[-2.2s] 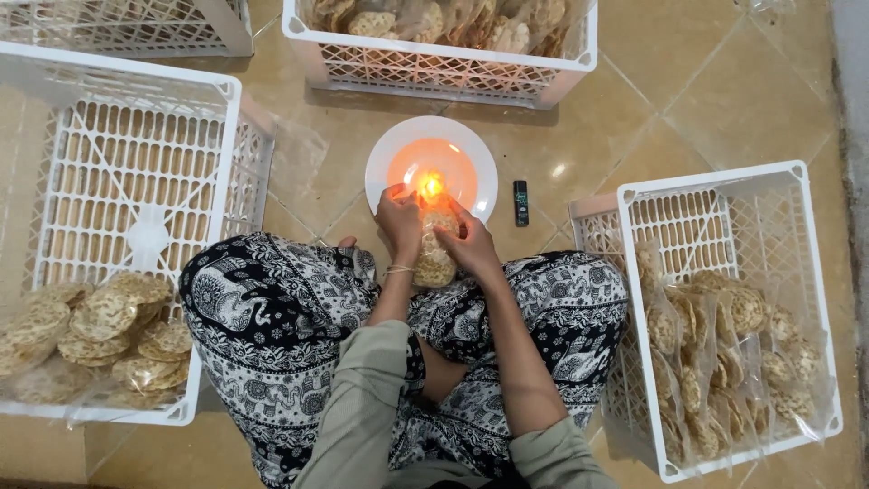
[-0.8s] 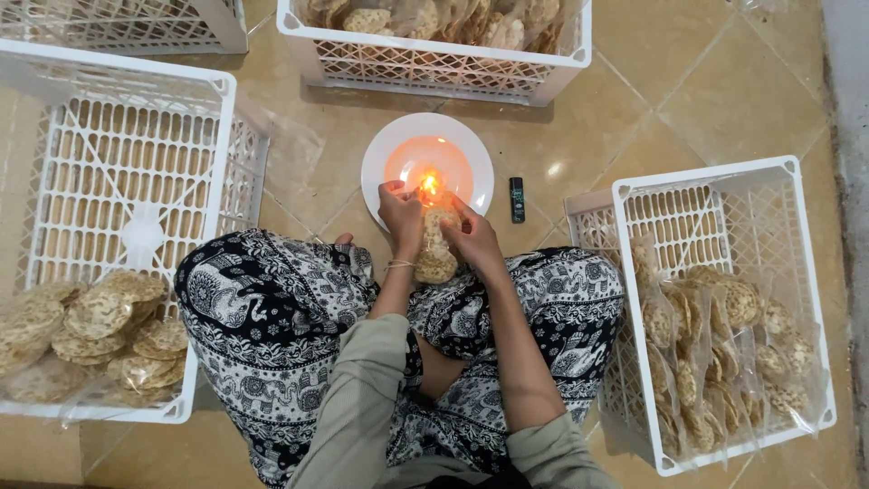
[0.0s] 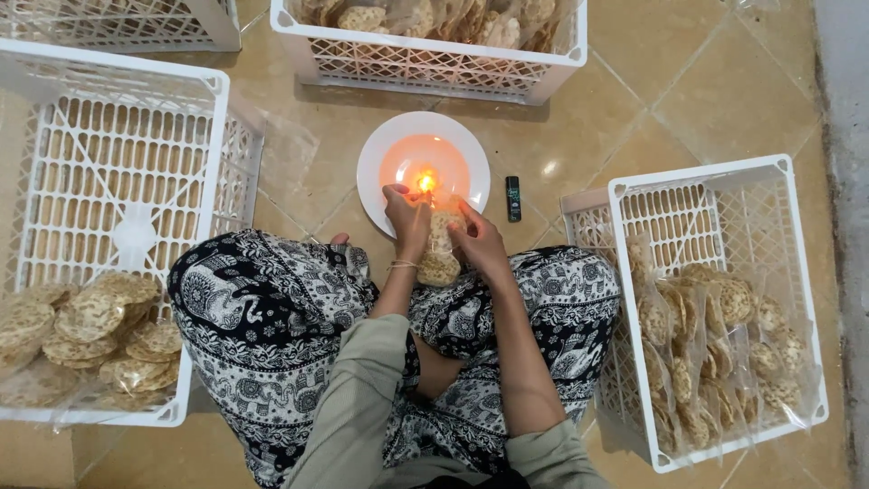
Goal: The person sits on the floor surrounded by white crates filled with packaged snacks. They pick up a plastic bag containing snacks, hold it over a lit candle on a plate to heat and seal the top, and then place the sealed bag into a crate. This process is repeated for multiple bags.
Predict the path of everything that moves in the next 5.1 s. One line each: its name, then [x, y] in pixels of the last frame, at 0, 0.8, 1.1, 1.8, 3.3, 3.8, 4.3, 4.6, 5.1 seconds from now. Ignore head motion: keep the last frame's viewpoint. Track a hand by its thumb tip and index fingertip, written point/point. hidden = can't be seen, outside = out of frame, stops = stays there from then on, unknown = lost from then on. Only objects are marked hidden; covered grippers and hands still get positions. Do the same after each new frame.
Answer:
clear bag of round crackers: [439, 247] [438, 249] [432, 247] [421, 242] [443, 248] [443, 250] [445, 251] stops
left hand: [428, 193]/[408, 190] [427, 196]/[406, 192] [412, 195]/[396, 192] [398, 186]/[379, 188] [421, 205]/[419, 206] [427, 208]/[425, 209] [434, 212]/[432, 211] [438, 214]/[434, 212] [442, 216]/[436, 213]
right hand: [440, 225]/[456, 204] [438, 228]/[452, 204] [434, 225]/[445, 201] [422, 221]/[429, 197] [454, 220]/[455, 217] [452, 228]/[459, 200] [447, 223]/[453, 208] [448, 223]/[452, 212] [447, 224]/[448, 217]

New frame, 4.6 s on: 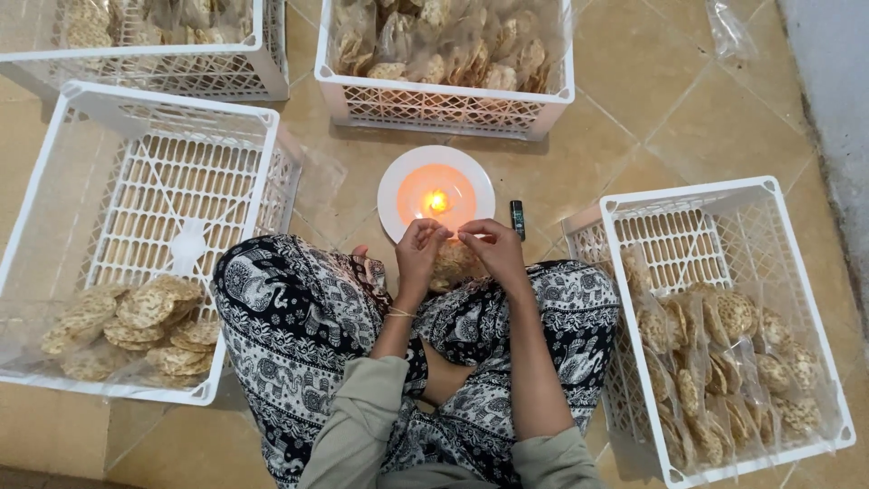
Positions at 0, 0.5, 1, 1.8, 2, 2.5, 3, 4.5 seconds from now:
clear bag of round crackers: [452, 262] [456, 264] [453, 264] [460, 274] [461, 275] stops
left hand: [446, 227]/[443, 226] [450, 230]/[445, 228] [450, 233]/[448, 233] [457, 242]/[459, 241] [459, 241]/[459, 241] [464, 246]/[460, 240] [469, 247]/[468, 253] [452, 236]/[454, 241]

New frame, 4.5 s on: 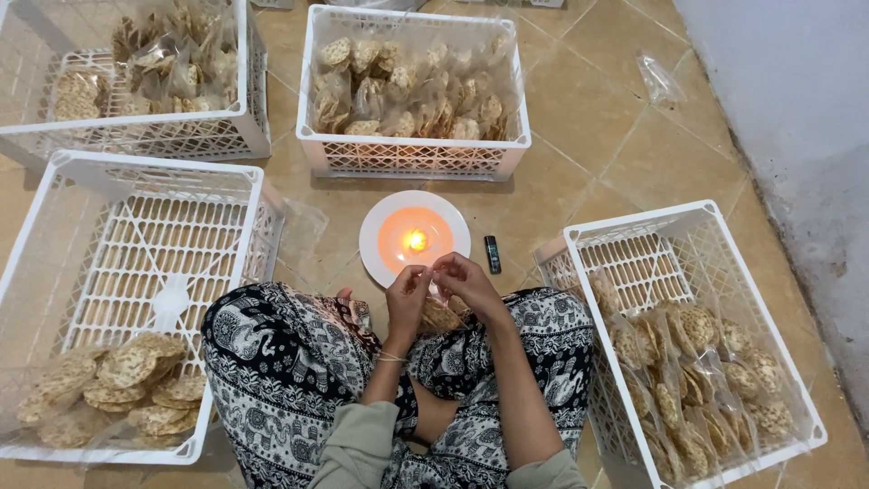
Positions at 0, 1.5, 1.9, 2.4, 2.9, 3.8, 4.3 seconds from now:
clear bag of round crackers: [443, 310] [430, 306] [512, 318] [715, 322] [635, 279] [613, 296] [620, 308]
left hand: [429, 268]/[432, 273] [385, 259]/[405, 267] [435, 262]/[445, 263] [568, 309]/[569, 309] [568, 317]/[567, 317] [508, 314]/[515, 314] [232, 359]/[242, 347]
right hand: [432, 277]/[431, 266] [423, 319]/[429, 284] [523, 327]/[545, 302] [734, 345]/[772, 338] [660, 279]/[673, 266] [628, 293]/[635, 265] [366, 306]/[354, 295]

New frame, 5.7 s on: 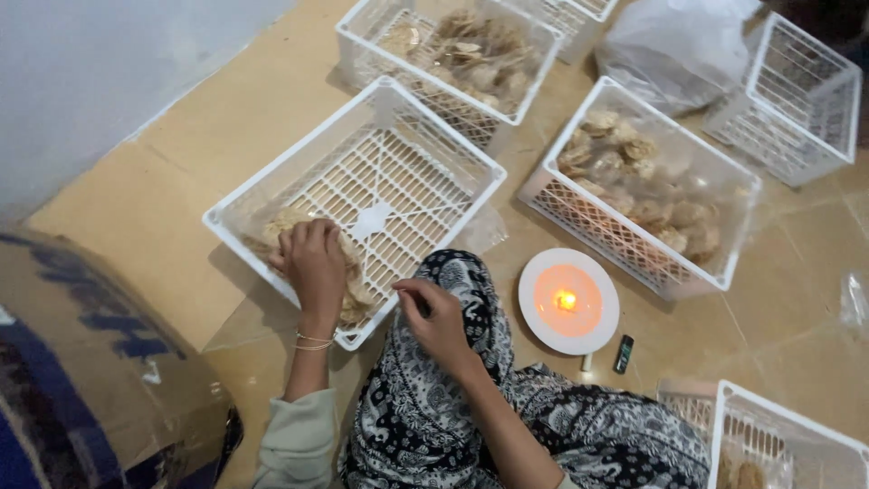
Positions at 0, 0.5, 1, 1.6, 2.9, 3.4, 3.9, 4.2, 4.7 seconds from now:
clear bag of round crackers: [315, 251] [361, 241] [515, 337] [594, 375] [573, 354] [579, 349] [587, 360] [585, 358] [569, 352]
left hand: [338, 230]/[337, 231] [358, 209]/[358, 210] [533, 328]/[551, 313] [623, 357]/[651, 326] [584, 326]/[585, 335] [578, 321]/[580, 322] [591, 347]/[580, 335] [582, 339]/[578, 336] [571, 324]/[567, 323]
right hand: [398, 289]/[388, 285] [430, 294]/[421, 276] [542, 352]/[558, 274] [599, 358]/[607, 344] [602, 356]/[604, 344] [603, 350]/[607, 354] [621, 350]/[619, 352] [621, 351]/[617, 354] [634, 357]/[623, 358]

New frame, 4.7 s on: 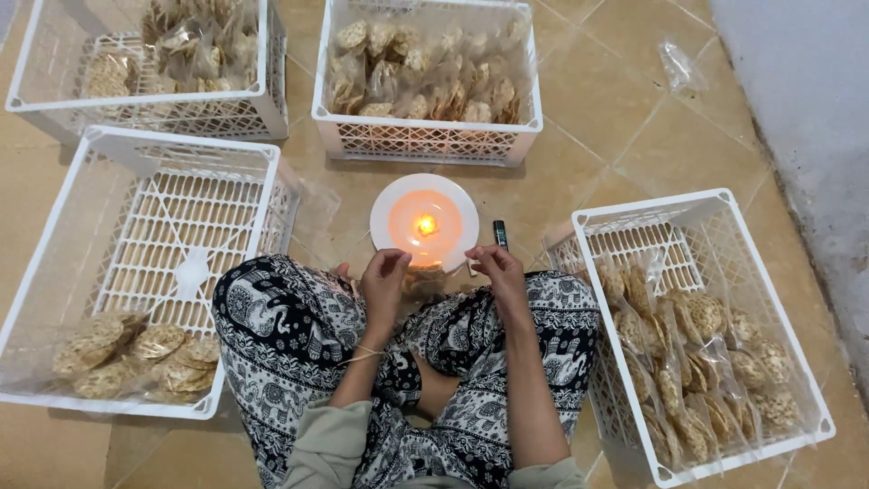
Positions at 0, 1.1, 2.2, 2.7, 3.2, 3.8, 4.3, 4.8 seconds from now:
left hand: [410, 256]/[408, 257] [399, 260]/[401, 265] [397, 251]/[397, 245] [407, 265]/[405, 249] [407, 264]/[409, 261] [405, 261]/[411, 259] [424, 265]/[428, 260] [429, 260]/[428, 263]
right hand: [476, 250]/[471, 256] [443, 261]/[440, 263] [439, 261]/[437, 249] [441, 265]/[447, 241] [438, 269]/[442, 259] [442, 263]/[440, 254] [437, 263]/[436, 253] [438, 259]/[436, 247]

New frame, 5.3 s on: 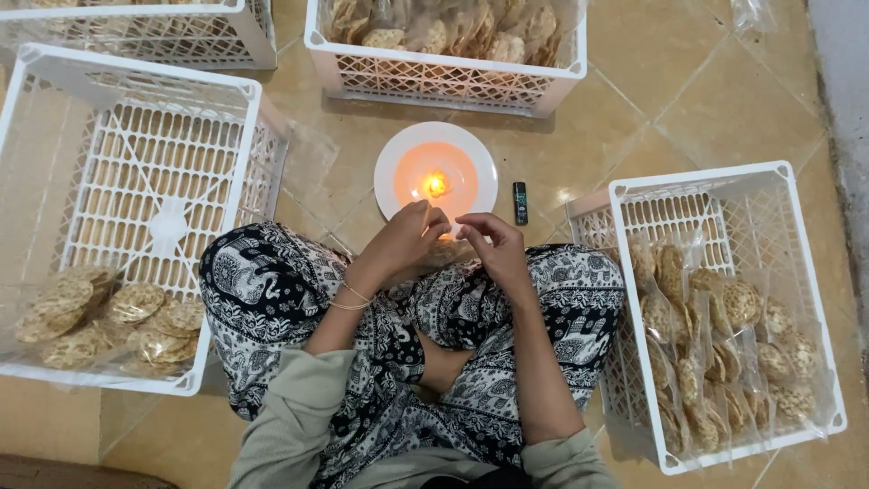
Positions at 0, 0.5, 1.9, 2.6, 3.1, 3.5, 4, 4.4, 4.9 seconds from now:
left hand: [446, 228]/[443, 233] [449, 226]/[447, 235] [447, 231]/[443, 244] [448, 224]/[435, 243] [455, 238]/[446, 232] [443, 231]/[441, 229] [430, 223]/[430, 207] [425, 208]/[426, 209] [436, 215]/[433, 220]

